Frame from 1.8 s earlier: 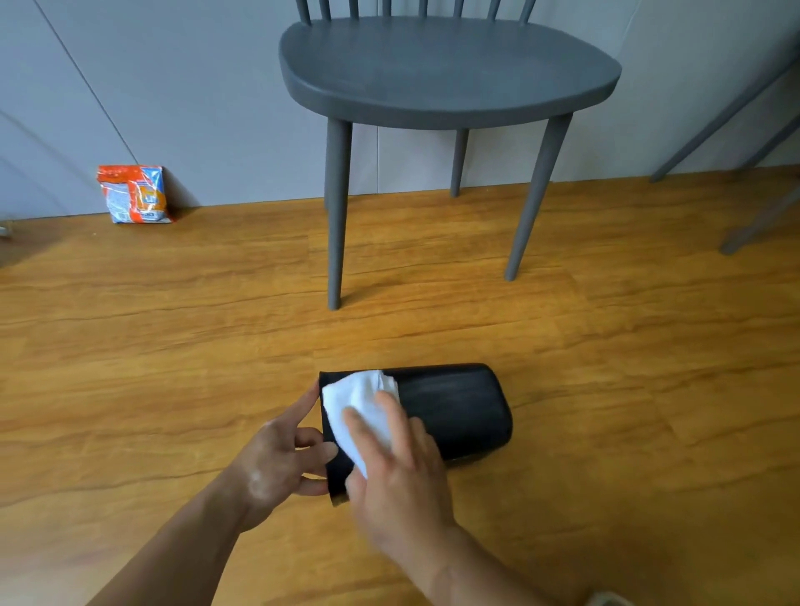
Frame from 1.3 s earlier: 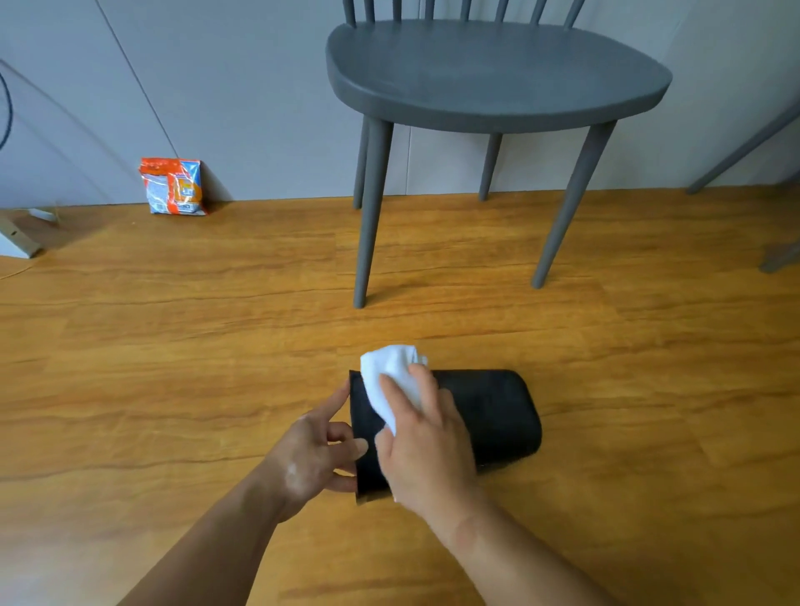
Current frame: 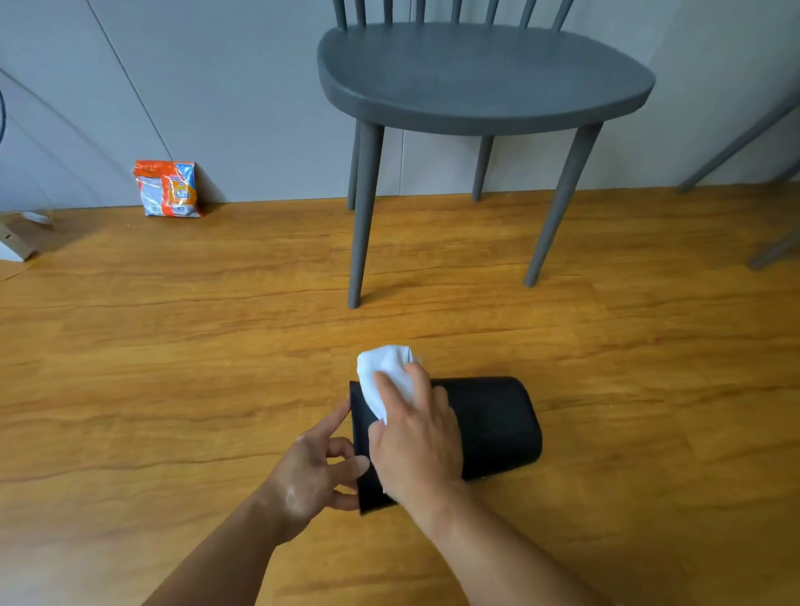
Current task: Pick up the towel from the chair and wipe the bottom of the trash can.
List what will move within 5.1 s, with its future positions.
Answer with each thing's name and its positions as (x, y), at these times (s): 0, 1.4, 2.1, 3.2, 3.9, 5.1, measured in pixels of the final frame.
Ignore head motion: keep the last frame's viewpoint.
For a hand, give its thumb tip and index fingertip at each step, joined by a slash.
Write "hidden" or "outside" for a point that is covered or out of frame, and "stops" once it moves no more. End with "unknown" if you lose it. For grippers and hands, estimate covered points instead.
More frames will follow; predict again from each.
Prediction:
white towel: (385, 377) (384, 417) (378, 405) (507, 388) (466, 409) (533, 408)
left hand: (372, 461)/(357, 394) (378, 454)/(367, 393) (377, 456)/(377, 401) (372, 448)/(362, 390) stops
right hand: (382, 423)/(378, 378) (372, 490)/(376, 422) (370, 473)/(363, 410) (481, 425)/(493, 382) (445, 466)/(451, 410) (532, 417)/(535, 372)

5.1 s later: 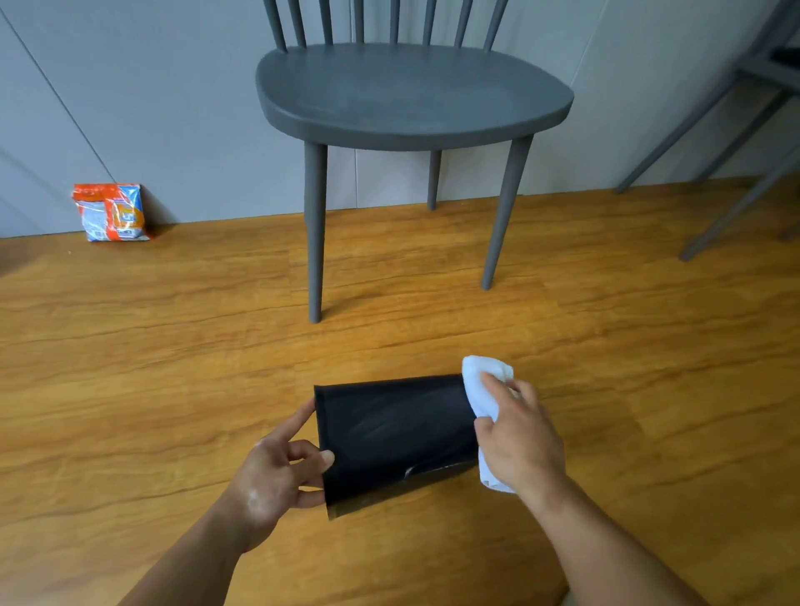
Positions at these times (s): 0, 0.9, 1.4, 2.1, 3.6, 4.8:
white towel: (488, 406) (417, 294) (415, 367) (402, 386) (490, 405) (478, 402)
black trash can: (406, 437) (429, 475) (429, 475) (429, 475) (396, 437) (400, 443)
left hand: (333, 457)/(320, 400) (431, 290)/(444, 276) (412, 336)/(419, 291) (328, 314)/(415, 330) (331, 472)/(313, 406) (349, 508)/(302, 419)
right hand: (487, 414)/(488, 372) (388, 335)/(427, 211) (419, 326)/(403, 301) (372, 400)/(401, 300) (483, 391)/(493, 363) (477, 393)/(483, 354)

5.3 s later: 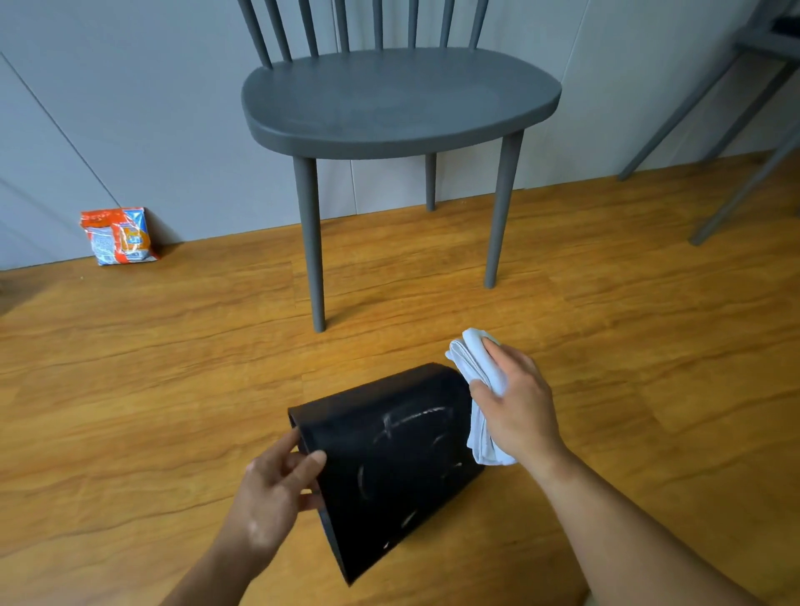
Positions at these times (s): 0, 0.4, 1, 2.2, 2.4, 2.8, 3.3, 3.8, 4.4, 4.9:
white towel: (481, 391) (467, 422) (412, 419) (341, 441) (337, 449) (368, 451) (430, 439) (413, 458) (406, 454) (327, 473)
black trash can: (390, 460) (373, 484) (360, 485) (373, 480) (373, 480) (369, 484) (365, 486) (364, 488) (366, 489) (378, 484)
left hand: (318, 457)/(323, 425) (284, 451)/(288, 431) (296, 511)/(279, 443) (297, 514)/(279, 449) (296, 516)/(280, 452) (298, 516)/(282, 451) (300, 519)/(282, 451) (298, 520)/(282, 451) (300, 521)/(284, 451) (304, 523)/(290, 451)
right hand: (480, 380)/(484, 338) (464, 414)/(468, 372) (402, 429)/(409, 389) (323, 476)/(331, 421) (328, 482)/(327, 428) (350, 487)/(357, 434) (422, 454)/(430, 415) (405, 479)/(410, 431) (396, 479)/(401, 429) (326, 510)/(320, 454)

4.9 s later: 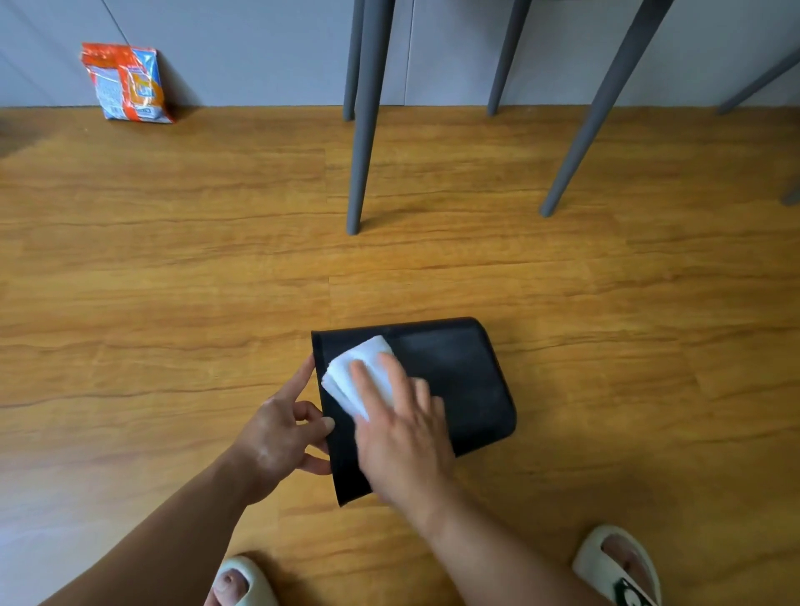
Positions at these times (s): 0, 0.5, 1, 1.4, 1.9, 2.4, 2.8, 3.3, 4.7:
white towel: (364, 381) (360, 341) (463, 349) (451, 368) (388, 397) (367, 419) (511, 380) (458, 368) (377, 406)
left hand: (333, 425)/(322, 352) (332, 429)/(327, 352) (336, 428)/(325, 354) (336, 429)/(324, 358) (338, 426)/(328, 359) (340, 441)/(334, 362) (342, 431)/(329, 359) (343, 428)/(330, 354) (343, 426)/(342, 353)
right hand: (359, 417)/(358, 360) (351, 374)/(351, 320) (445, 367)/(459, 319) (440, 395)/(449, 343) (381, 434)/(383, 379) (347, 464)/(353, 409) (493, 393)/(514, 355) (448, 389)/(456, 342) (374, 456)/(365, 399)

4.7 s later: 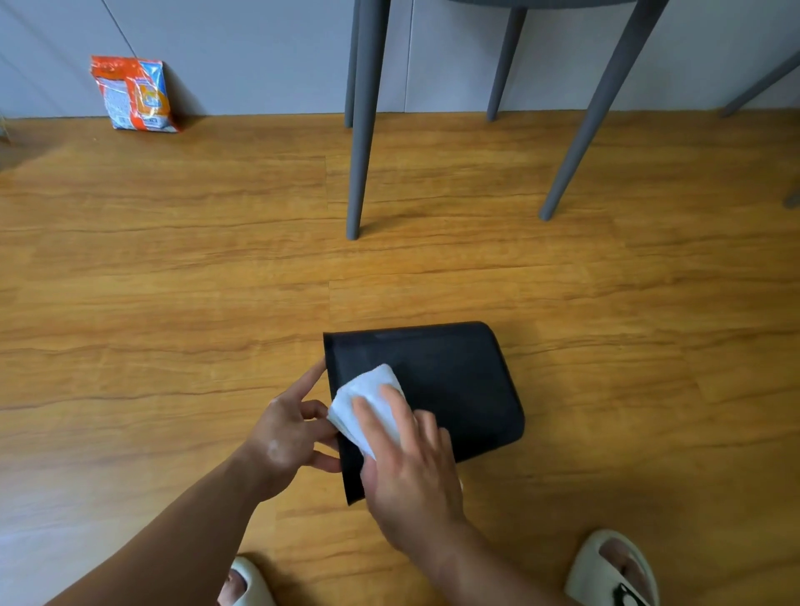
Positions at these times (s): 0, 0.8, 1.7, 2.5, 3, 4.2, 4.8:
white towel: (372, 407) (391, 389) (456, 287) (428, 360) (423, 401) (442, 393) (416, 410)
black trash can: (425, 400) (424, 405) (453, 428) (453, 428) (453, 428) (409, 411) (419, 400)
left hand: (340, 428)/(338, 356) (340, 424)/(331, 356) (473, 275)/(465, 249) (368, 294)/(386, 281) (320, 371)/(304, 361) (346, 449)/(326, 361) (339, 460)/(330, 381)
right hand: (369, 457)/(360, 401) (389, 432)/(385, 376) (441, 304)/(471, 235) (474, 346)/(463, 320) (465, 382)/(466, 353) (413, 398)/(416, 342) (379, 407)/(405, 365)

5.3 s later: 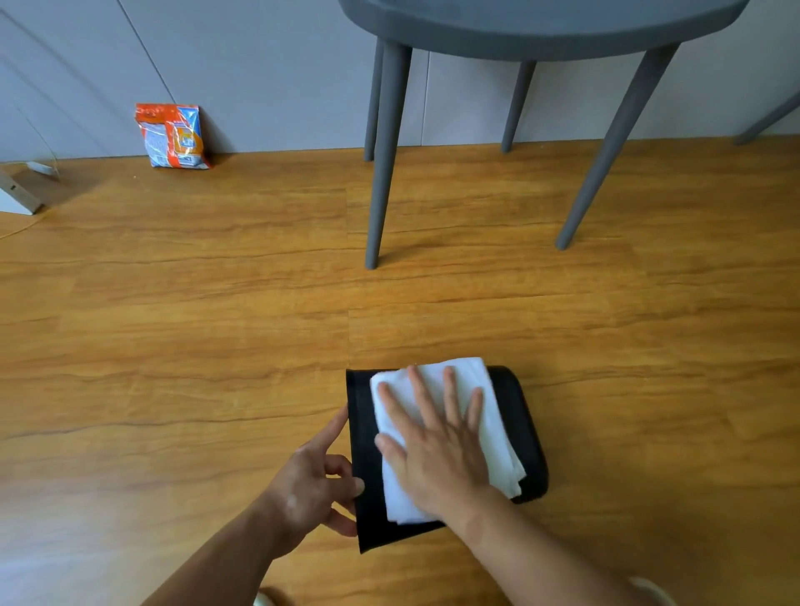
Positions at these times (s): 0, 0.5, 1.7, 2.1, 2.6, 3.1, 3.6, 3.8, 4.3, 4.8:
white towel: (444, 437) (422, 459) (489, 417) (477, 442) (427, 476) (448, 454) (418, 399) (418, 410) (497, 414) (499, 403)
black trash can: (444, 450) (438, 452) (451, 458) (464, 463) (467, 472) (464, 467) (462, 461) (473, 453) (487, 461) (489, 442)
left hand: (362, 490)/(354, 407) (360, 487)/(358, 410) (355, 481)/(350, 405) (357, 485)/(351, 412) (360, 482)/(359, 407) (358, 474)/(358, 399) (360, 480)/(353, 409) (360, 478)/(358, 409) (356, 462)/(354, 399) (367, 499)/(357, 415)
right hand: (380, 434)/(384, 383) (364, 474)/(362, 418) (437, 395)/(445, 358) (430, 431)/(429, 389) (373, 484)/(371, 436) (390, 452)/(400, 404) (369, 376)/(374, 343) (367, 400)/(370, 358) (452, 397)/(471, 352) (502, 373)/(493, 345)

